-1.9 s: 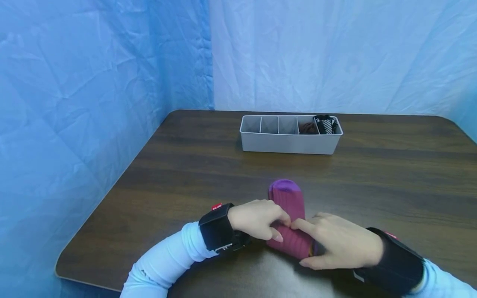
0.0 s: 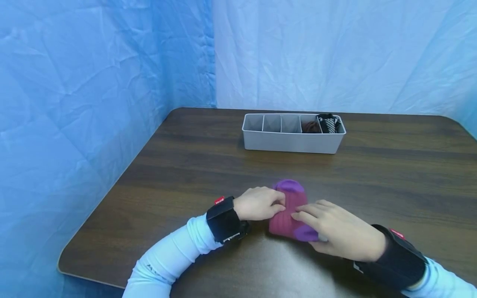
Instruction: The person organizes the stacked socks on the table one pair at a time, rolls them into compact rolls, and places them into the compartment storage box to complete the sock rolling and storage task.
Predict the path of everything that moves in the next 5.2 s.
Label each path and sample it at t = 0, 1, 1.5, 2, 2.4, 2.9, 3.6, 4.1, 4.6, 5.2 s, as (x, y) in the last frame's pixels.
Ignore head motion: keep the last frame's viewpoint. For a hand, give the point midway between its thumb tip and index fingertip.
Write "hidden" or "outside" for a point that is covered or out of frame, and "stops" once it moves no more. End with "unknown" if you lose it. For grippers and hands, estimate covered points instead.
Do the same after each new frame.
pair of magenta and purple socks: (289, 214) (293, 215) (292, 217) (291, 217) (292, 226) (300, 226) (291, 213) (286, 210) (297, 201) (296, 195)
left hand: (280, 209) (289, 219) (287, 219) (285, 219) (286, 222) (294, 220) (288, 208) (286, 200) (290, 206) (286, 191)
right hand: (298, 229) (297, 224) (298, 226) (294, 226) (294, 228) (296, 220) (293, 221) (290, 211) (289, 202) (292, 193)

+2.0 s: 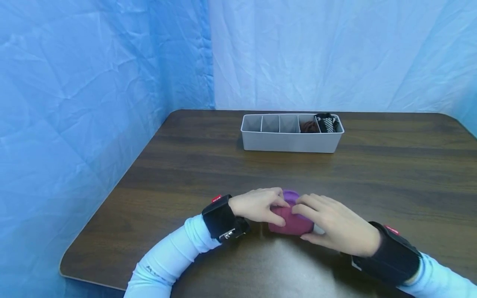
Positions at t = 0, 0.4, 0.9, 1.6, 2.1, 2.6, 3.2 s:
pair of magenta and purple socks: (290, 217) (292, 227) (300, 226) (290, 214) (285, 210) (296, 202) (295, 195)
left hand: (284, 219) (286, 222) (293, 220) (287, 209) (285, 200) (289, 206) (285, 191)
right hand: (293, 226) (294, 228) (295, 220) (292, 222) (289, 212) (288, 202) (291, 194)

